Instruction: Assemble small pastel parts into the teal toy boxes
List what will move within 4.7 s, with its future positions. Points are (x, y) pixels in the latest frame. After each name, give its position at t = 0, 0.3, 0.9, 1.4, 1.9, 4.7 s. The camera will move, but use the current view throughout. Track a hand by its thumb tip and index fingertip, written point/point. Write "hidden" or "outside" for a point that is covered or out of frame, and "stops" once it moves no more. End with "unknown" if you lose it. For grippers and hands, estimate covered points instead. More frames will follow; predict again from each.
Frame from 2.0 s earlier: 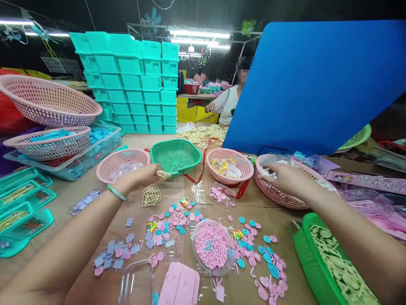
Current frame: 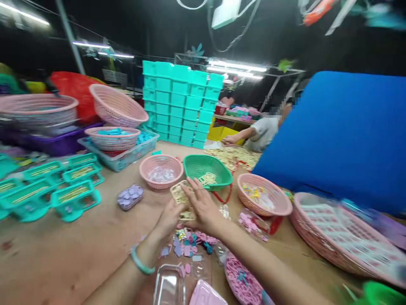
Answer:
stack of cream plastic frames: (183, 198) (183, 213) (188, 219) (196, 225) (196, 228) hidden
left hand: (194, 203)/(191, 193) (188, 220)/(186, 204) (171, 196)/(173, 191) (171, 175)/(169, 174) (188, 159)/(186, 157) (185, 200)/(189, 203)
right hand: (184, 225)/(181, 186) (185, 224)/(178, 198) (186, 233)/(181, 201) (196, 241)/(188, 208) (197, 249)/(188, 210) (214, 153)/(215, 155)

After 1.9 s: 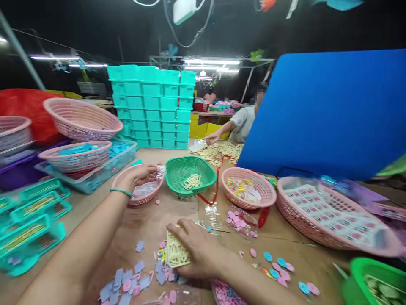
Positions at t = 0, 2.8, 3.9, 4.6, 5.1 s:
small clear plastic packet: (159, 171) hidden (147, 187) (206, 153) hidden
left hand: (164, 168)/(163, 166) (167, 215)/(172, 217) (146, 195)/(145, 189) (217, 155)/(211, 155) (191, 166)/(189, 165)
right hand: (179, 276)/(167, 228) (196, 155)/(198, 156) (176, 201)/(169, 194) (212, 155)/(212, 153) unknown

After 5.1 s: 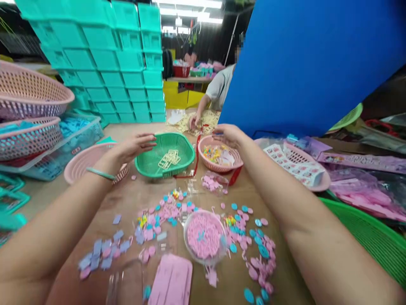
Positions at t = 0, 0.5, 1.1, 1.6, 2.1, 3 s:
stack of pink plastic lids: (171, 281) (171, 281) (180, 276) (187, 249) (167, 278) hidden
empty clear plastic tray: (126, 284) (126, 284) (116, 304) outside outside outside
left hand: (156, 139)/(155, 139) (116, 271)/(122, 240) outside/(95, 304) outside (147, 293)/(161, 276) (76, 267)/(97, 247)

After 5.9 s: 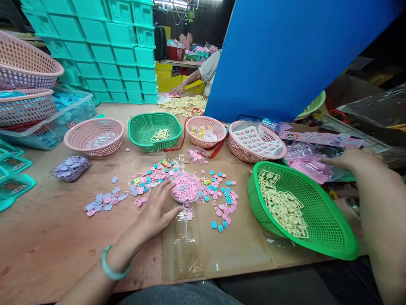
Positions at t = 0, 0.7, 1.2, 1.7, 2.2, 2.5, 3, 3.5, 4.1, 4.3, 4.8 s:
clear tray of pink square pieces: (197, 156) (191, 153) (128, 260) stops
handful of lavender square pieces: (105, 201) (105, 201) (105, 201) (105, 201) (77, 223) (63, 239) (92, 224) (101, 242) (63, 266) (68, 263) (103, 231)
left hand: (180, 206)/(178, 184) (87, 212)/(91, 206) (92, 214)/(94, 207) (66, 216)/(67, 213) (65, 217)/(65, 214) (60, 228)/(60, 224) (78, 214)/(81, 212) (84, 229)/(92, 225) (55, 258)/(57, 250) (57, 252)/(60, 243) (88, 224)/(93, 216)
right hand: (309, 148)/(342, 142) (194, 160)/(197, 163) (141, 271)/(141, 270) (118, 185)/(115, 183) (91, 209)/(87, 207) (103, 202)/(99, 203) (83, 206)/(79, 205) (98, 218)/(91, 217) (81, 239)/(80, 245) (66, 249)/(56, 250) (112, 203)/(109, 203)

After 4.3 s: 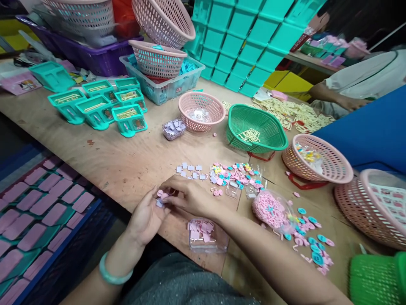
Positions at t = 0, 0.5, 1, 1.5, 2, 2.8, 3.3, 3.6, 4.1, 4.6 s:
handful of lavender square pieces: (161, 200) (182, 191) (174, 187) (170, 190) (168, 189) (171, 192) (171, 195) (174, 196) (172, 198) (179, 198)
left hand: (159, 188)/(165, 184) (179, 180)/(186, 177) (171, 178)/(177, 176) (169, 180)/(175, 178) (166, 179)/(172, 176) (171, 181)/(175, 181) (170, 186)/(177, 183) (173, 184)/(180, 182) (173, 186)/(179, 183) (180, 187)/(186, 185)
right hand: (169, 191)/(163, 188) (197, 173)/(195, 172) (192, 173)/(190, 171) (186, 166)/(181, 164) (181, 173)/(175, 166) (200, 183)/(192, 178) (188, 185)/(184, 186) (202, 177)/(197, 171) (192, 195)/(190, 194) (206, 179)/(205, 178)

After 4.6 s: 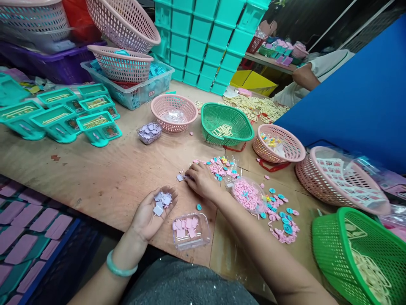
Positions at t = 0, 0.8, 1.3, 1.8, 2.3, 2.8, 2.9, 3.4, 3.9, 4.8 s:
round clear tub of pink hooks: (246, 194) (246, 194) (246, 194) (279, 177) (294, 185) stops
handful of lavender square pieces: (162, 202) (159, 198) (178, 191) (182, 184) (186, 178) (189, 177) (187, 178) (183, 168) (168, 154) (164, 176)
left hand: (160, 191)/(166, 188) (158, 188)/(163, 185) (176, 181)/(183, 178) (182, 175)/(189, 172) (187, 170)/(193, 170) (192, 167)/(197, 168) (191, 167)/(195, 168) (187, 158)/(190, 158) (166, 145)/(172, 140) (164, 166)/(172, 157)
right hand: (186, 178)/(186, 178) (183, 181)/(178, 181) (195, 197)/(197, 175) (265, 181)/(285, 161) (252, 174)/(251, 166) (232, 177)/(225, 172) (233, 175)/(226, 165) (216, 182)/(221, 181) (191, 126)/(188, 129) (193, 145)/(187, 147)

